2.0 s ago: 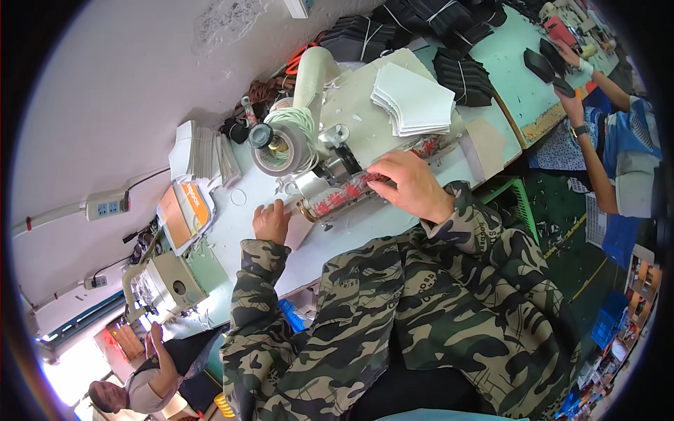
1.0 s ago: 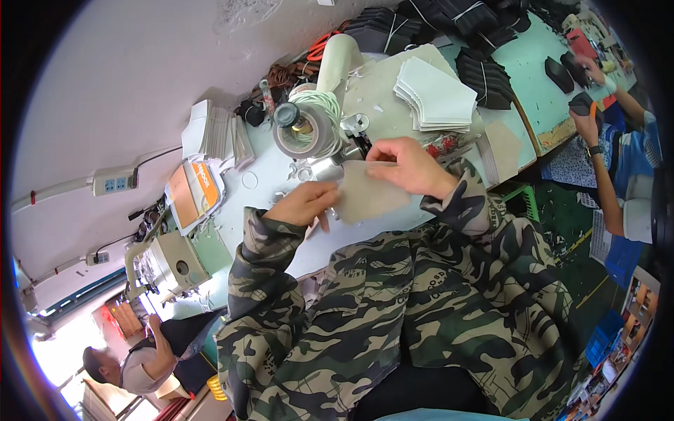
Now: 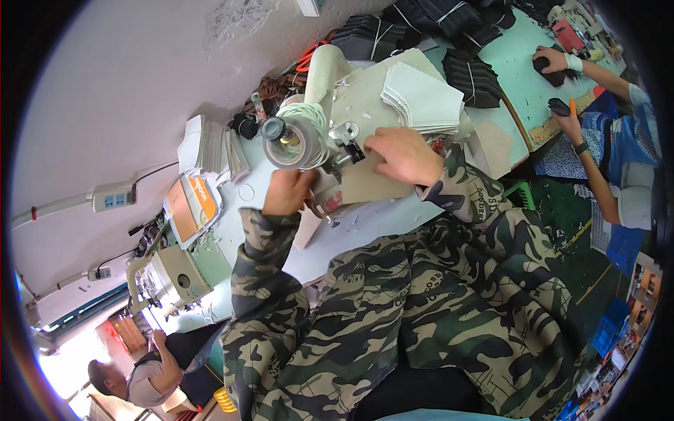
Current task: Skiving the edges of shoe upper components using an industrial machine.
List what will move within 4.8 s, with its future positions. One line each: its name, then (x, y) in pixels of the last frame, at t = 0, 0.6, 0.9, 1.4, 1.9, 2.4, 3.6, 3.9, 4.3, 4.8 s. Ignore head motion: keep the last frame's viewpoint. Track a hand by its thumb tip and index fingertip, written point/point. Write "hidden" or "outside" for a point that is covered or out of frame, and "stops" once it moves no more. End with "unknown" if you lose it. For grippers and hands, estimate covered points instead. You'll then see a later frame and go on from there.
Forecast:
beige shoe upper piece: (371, 181) (417, 97) (417, 97) (417, 97) (417, 97) (417, 97) hidden hidden hidden hidden
beige shoe upper piece: (306, 228) (301, 228) (293, 222) (320, 217) (357, 211) (318, 215) (422, 94) stops
beige shoe upper piece: hidden hidden hidden hidden hidden (290, 238) (303, 230) (310, 246) (331, 217) (343, 219)
left hand: (314, 177)/(313, 169) (295, 217)/(284, 205) (280, 211)/(273, 206) (309, 193)/(310, 198) (327, 210)/(333, 219) (304, 192)/(305, 198) (297, 218)/(291, 206) (301, 227)/(302, 223) (323, 185)/(322, 185) (322, 208)/(324, 219)
right hand: (382, 167)/(373, 149) (383, 188)/(383, 169) (384, 194)/(381, 179) (367, 182)/(364, 166) (354, 190)/(354, 182) (362, 203)/(363, 197) (375, 206)/(372, 193) (370, 211)/(369, 199) (364, 180)/(359, 158) (358, 195)/(362, 191)

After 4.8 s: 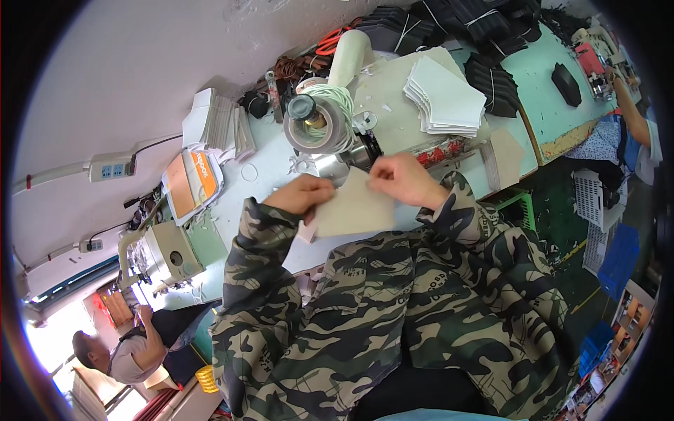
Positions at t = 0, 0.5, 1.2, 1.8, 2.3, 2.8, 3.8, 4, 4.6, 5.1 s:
beige shoe upper piece: (355, 206) (366, 180) (452, 94) (452, 94) (452, 94) (452, 94) hidden hidden hidden hidden
beige shoe upper piece: hidden (310, 220) (303, 213) (363, 190) (334, 203) (385, 171) (453, 94) stops
beige shoe upper piece: hidden hidden hidden hidden (311, 224) (311, 224) (333, 206) (342, 200) (335, 203) (385, 172)
left hand: (332, 193)/(333, 204) (342, 163)/(348, 143) (294, 203)/(290, 194) (347, 164)/(342, 168) (321, 176)/(321, 184) (344, 167)/(346, 151) (325, 180)/(325, 183) (330, 175)/(329, 177) (322, 180)/(321, 189) (343, 159)/(341, 155)
right hand: (371, 184)/(375, 181) (381, 158)/(374, 135) (381, 198)/(379, 180) (374, 163)/(369, 140) (373, 204)/(378, 201) (389, 148)/(379, 132) (381, 182)/(379, 168) (379, 173)/(377, 154) (378, 209)/(382, 205) (389, 153)/(379, 133)

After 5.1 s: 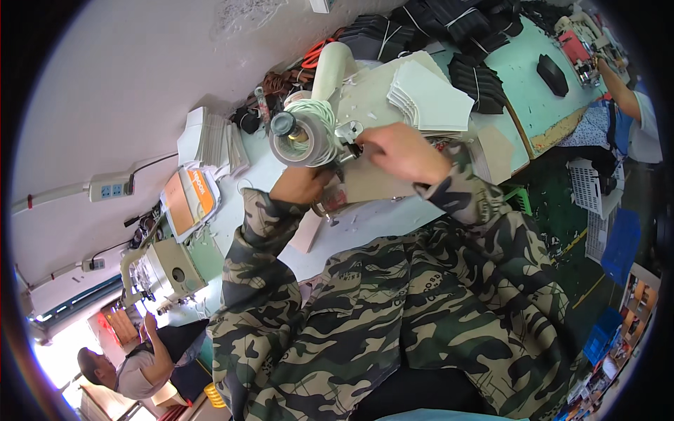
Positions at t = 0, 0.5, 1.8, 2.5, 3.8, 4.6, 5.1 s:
beige shoe upper piece: (373, 179) (434, 98) (434, 98) (434, 98) hidden hidden hidden
beige shoe upper piece: (305, 232) (303, 227) (323, 215) (357, 207) (438, 94) stops
beige shoe upper piece: hidden hidden hidden hidden (301, 223) (334, 210) (345, 213)
left hand: (331, 170)/(329, 166) (297, 217)/(290, 206) (313, 198)/(313, 200) (325, 198)/(331, 208) (296, 216)/(287, 204) (321, 183)/(322, 187) (323, 206)/(325, 216)
right hand: (375, 160)/(364, 142) (371, 203)/(370, 187) (371, 178)/(368, 163) (359, 187)/(360, 180) (392, 179)/(391, 159) (367, 184)/(363, 165) (356, 189)/(360, 185)

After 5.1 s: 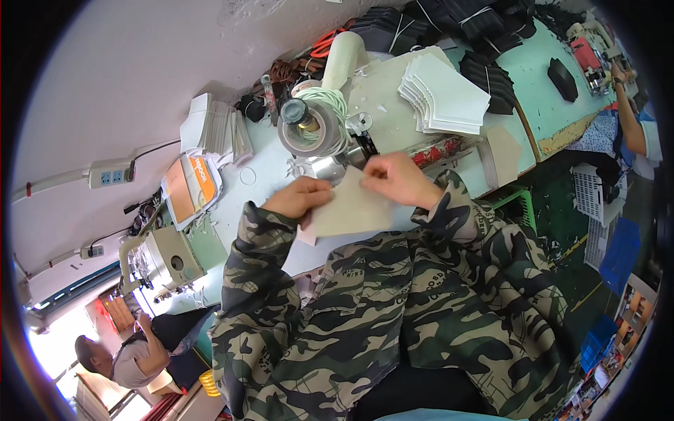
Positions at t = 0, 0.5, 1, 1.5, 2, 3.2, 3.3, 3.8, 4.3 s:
beige shoe upper piece: (352, 206) (344, 187) (452, 93) (452, 93) (452, 93) (452, 93) (452, 93) (452, 93) hidden
beige shoe upper piece: hidden (307, 220) (305, 219) (327, 235) (354, 198) (335, 215) (328, 207) (383, 160) (453, 93)
left hand: (329, 198)/(330, 209) (330, 163)/(332, 153) (303, 210)/(294, 200) (314, 213)/(315, 217) (338, 173)/(337, 175) (321, 193)/(320, 199) (313, 184)/(311, 189) (335, 169)/(332, 163) (307, 217)/(302, 207)
right hand: (364, 183)/(368, 178) (374, 171)/(368, 146) (421, 151)/(422, 132) (387, 189)/(384, 173) (370, 170)/(364, 147) (371, 202)/(375, 197) (370, 189)/(372, 183) (393, 138)/(381, 118) (375, 202)/(374, 187)

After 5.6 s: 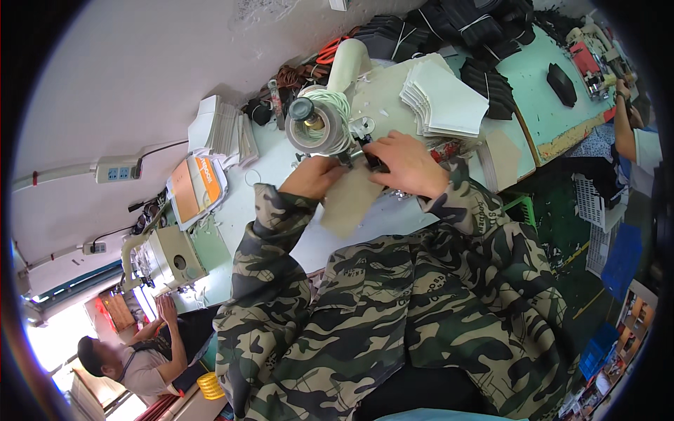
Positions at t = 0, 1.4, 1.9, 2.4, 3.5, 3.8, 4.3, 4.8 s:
beige shoe upper piece: (351, 198) (387, 175) (449, 99) hidden hidden hidden hidden hidden
stack of white shoe upper pieces: (443, 100) (443, 100) (440, 102) (477, 121) (407, 208) (282, 220) (354, 200) (394, 184)
left hand: (339, 173)/(339, 173) (343, 168)/(343, 158) (421, 140)/(397, 117) (460, 152)/(451, 131) (398, 233)/(388, 169) (282, 247)/(251, 206) (352, 224)/(333, 178) (341, 194)/(354, 181)
right hand: (374, 174)/(370, 153) (387, 157)/(380, 140) (445, 82)/(454, 77) (486, 123)/(484, 113) (410, 233)/(400, 192) (308, 232)/(283, 194) (368, 219)/(342, 178) (396, 193)/(389, 176)

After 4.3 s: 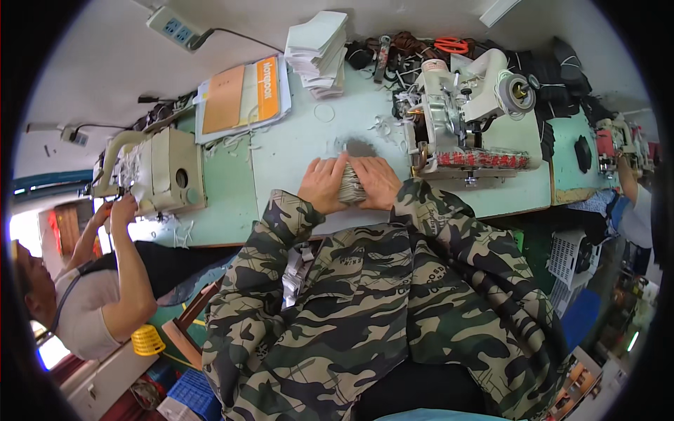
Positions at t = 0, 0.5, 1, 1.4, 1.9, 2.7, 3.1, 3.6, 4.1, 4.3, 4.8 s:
stack of white shoe upper pieces: (351, 182) (401, 179) (388, 210) (379, 214) (404, 209) (410, 261) (432, 242) (398, 265) (322, 296) (275, 291) (271, 289)
thin rubber band: (324, 113) (324, 113) (314, 123) hidden hidden (457, 235) (463, 263) (369, 295) (315, 308) hidden hidden
left hand: (343, 204)/(345, 154) (348, 172)/(359, 164) (322, 140)/(318, 136) (370, 178)/(375, 170) (366, 263)/(367, 226) (426, 223)/(424, 206) (387, 232)/(391, 237) (413, 269)/(400, 248) (319, 298)/(308, 283) (268, 298)/(270, 291) (341, 284)/(349, 284)
right hand: (360, 204)/(351, 158) (413, 189)/(401, 172) (413, 233)/(390, 197) (413, 245)/(376, 201) (416, 223)/(411, 192) (418, 265)/(387, 230) (442, 257)/(429, 209) (407, 271)/(400, 232) (354, 302)/(338, 264) (374, 281)/(366, 258) (405, 271)/(399, 258)

